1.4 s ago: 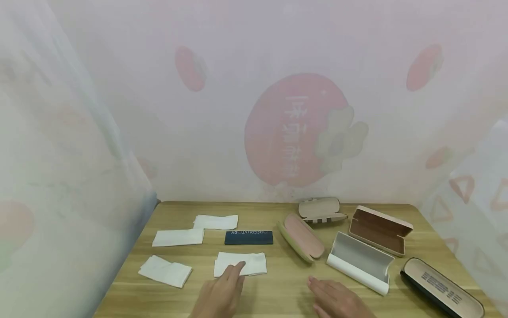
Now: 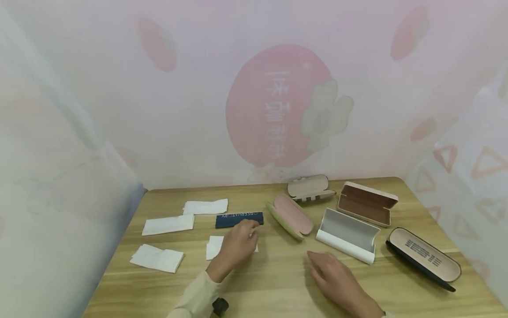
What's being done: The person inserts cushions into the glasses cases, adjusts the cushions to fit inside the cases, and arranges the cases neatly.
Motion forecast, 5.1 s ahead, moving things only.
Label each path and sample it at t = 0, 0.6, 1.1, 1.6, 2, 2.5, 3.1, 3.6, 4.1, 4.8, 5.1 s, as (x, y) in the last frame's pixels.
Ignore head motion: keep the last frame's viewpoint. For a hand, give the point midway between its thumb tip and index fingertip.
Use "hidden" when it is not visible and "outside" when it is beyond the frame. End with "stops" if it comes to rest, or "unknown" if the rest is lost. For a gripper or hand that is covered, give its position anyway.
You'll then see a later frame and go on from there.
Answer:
folded white cloth: (222, 246) (222, 246) (222, 246) (231, 247) (230, 247) (231, 247) (231, 246) (232, 246) (235, 248) (244, 248) (254, 243)
left hand: (248, 228) (198, 240) (193, 251) (196, 251) (199, 250) (200, 246) (201, 246) (204, 244) (206, 246) (216, 243) (225, 235)
right hand: (299, 259) (267, 248) (251, 239) (246, 238) (244, 239) (243, 239) (243, 240) (245, 237) (248, 237) (258, 240) (267, 237)

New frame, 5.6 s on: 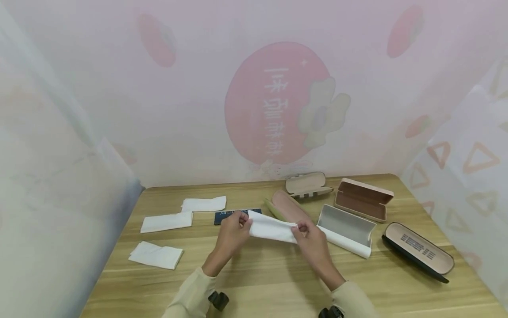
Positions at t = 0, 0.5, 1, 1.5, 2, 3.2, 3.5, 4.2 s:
folded white cloth: (272, 229) (298, 231) (317, 231) (331, 229) (344, 229) (348, 234) stops
white glasses case with gray lining: (346, 231) (346, 231) (346, 231) (346, 231) (346, 231) (346, 231) (346, 231) (345, 220)
left hand: (241, 220) (266, 219) (285, 220) (298, 219) (311, 218) (315, 221) (313, 223) (330, 212)
right hand: (284, 227) (308, 231) (329, 230) (343, 230) (356, 229) (357, 232) (355, 231) (350, 221)

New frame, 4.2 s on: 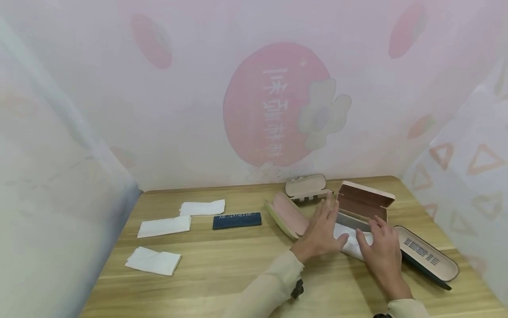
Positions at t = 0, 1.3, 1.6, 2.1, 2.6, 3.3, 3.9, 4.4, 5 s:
white glasses case with gray lining: (349, 231) (346, 240) (345, 241) (342, 241) (345, 241) (348, 240) stops
left hand: (331, 216) (325, 233) (319, 237) (315, 237) (311, 239) (316, 234) (313, 231) (280, 212) (263, 192)
right hand: (351, 224) (341, 241) (341, 244) (345, 243) (355, 240) (359, 240) (360, 240) (333, 234) (294, 241)

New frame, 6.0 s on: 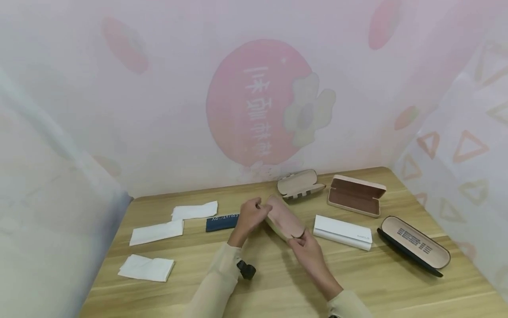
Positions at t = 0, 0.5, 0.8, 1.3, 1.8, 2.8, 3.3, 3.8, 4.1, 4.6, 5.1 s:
green glasses case with pink lining: (283, 220) (280, 225) (281, 232) (278, 240) (277, 243) (277, 247) stops
left hand: (257, 208) (251, 221) (250, 230) (248, 245) (248, 251) (193, 230) (192, 224) (197, 229) (197, 227) (202, 227) (202, 227)
right hand: (281, 233) (289, 232) (294, 235) (297, 238) (298, 240) (275, 208) (251, 205) (247, 212) (245, 213) (240, 219) (240, 219)

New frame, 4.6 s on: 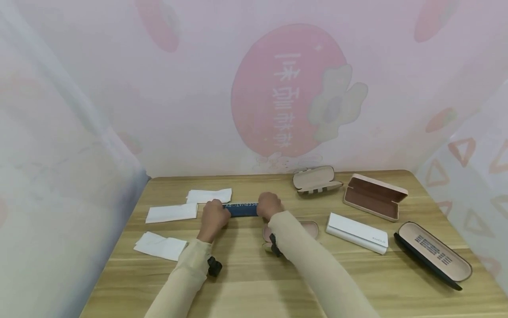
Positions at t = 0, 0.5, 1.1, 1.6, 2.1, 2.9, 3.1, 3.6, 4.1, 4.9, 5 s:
navy cloth with lettering: (242, 210) (241, 210) (244, 211) (247, 209) (254, 207) (274, 222) (281, 227) (293, 236) (294, 241) stops
left hand: (215, 214) (215, 214) (215, 212) (217, 210) (222, 208) (240, 219) (246, 223) (257, 231) (262, 235) (260, 236) (258, 234)
right hand: (253, 209) (252, 210) (252, 204) (256, 202) (263, 201) (288, 208) (295, 215) (307, 226) stops

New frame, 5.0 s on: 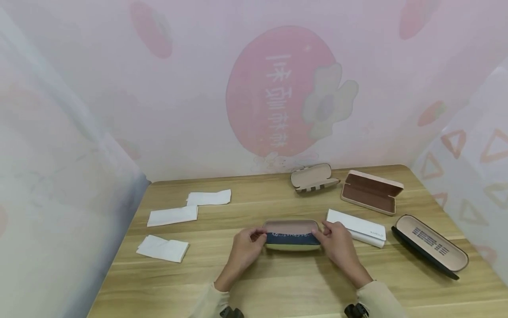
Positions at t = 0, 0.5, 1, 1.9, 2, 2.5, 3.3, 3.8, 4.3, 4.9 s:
green glasses case with pink lining: (292, 236) (293, 234) (294, 237) (291, 244) (290, 245) (286, 256) (288, 258) (282, 252) (269, 237) (265, 215)
left hand: (257, 233) (259, 225) (263, 232) (263, 239) (263, 241) (263, 253) (252, 250) (252, 246) (242, 231) (240, 215)
right hand: (305, 226) (299, 226) (297, 232) (295, 241) (295, 242) (294, 252) (311, 245) (303, 246) (288, 233) (279, 213)

